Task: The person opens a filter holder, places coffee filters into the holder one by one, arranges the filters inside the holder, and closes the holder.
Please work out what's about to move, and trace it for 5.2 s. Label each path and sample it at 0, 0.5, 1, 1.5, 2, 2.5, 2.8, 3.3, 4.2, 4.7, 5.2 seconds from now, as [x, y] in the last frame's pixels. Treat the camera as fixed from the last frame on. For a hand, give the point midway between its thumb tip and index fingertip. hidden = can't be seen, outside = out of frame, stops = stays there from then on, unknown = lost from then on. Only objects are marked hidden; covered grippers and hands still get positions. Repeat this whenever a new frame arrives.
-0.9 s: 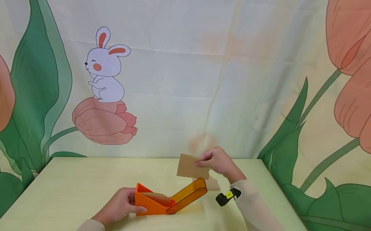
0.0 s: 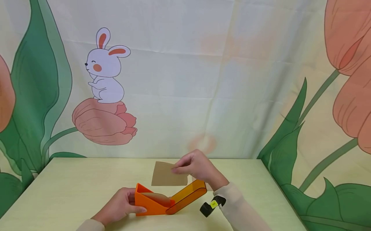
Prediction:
brown paper coffee filter: [168, 175] [160, 183] [157, 187] [153, 188] [154, 189] [153, 192] stops
right hand: [170, 165] [161, 172] [158, 176] [155, 179] [155, 182] [156, 184] [156, 186] [155, 190] [154, 187] stops

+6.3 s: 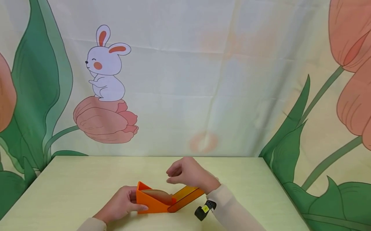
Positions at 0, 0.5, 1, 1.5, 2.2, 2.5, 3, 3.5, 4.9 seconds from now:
brown paper coffee filter: [207, 177] [207, 177] [202, 174] [201, 174] [201, 173] [201, 172] [202, 172] [205, 172] [172, 171]
right hand: [165, 172] [189, 159] [197, 165] [198, 168] [198, 169] [198, 168] [197, 167] [198, 164] [170, 161]

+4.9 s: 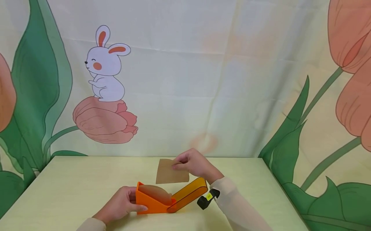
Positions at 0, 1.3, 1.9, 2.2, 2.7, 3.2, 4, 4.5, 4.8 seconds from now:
brown paper coffee filter: [172, 172] [159, 184] [154, 187] [154, 189] [154, 193] [154, 195] hidden hidden hidden
right hand: [169, 162] [157, 174] [154, 179] [154, 181] [154, 185] [155, 190] [166, 177] [185, 176] [190, 179]

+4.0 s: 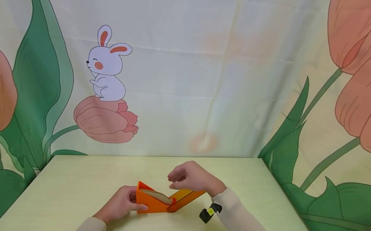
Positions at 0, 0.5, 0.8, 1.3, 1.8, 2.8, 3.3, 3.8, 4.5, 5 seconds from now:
right hand: [167, 177] [185, 175] [190, 179] [195, 179] [188, 175] [151, 174] [145, 177] stops

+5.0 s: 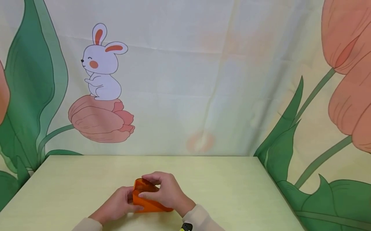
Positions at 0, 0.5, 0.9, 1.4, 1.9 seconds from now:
left hand: [147, 190] [134, 180] [128, 166] [127, 163] [128, 162]
right hand: [141, 177] [174, 160] [192, 156] [197, 158] [195, 158]

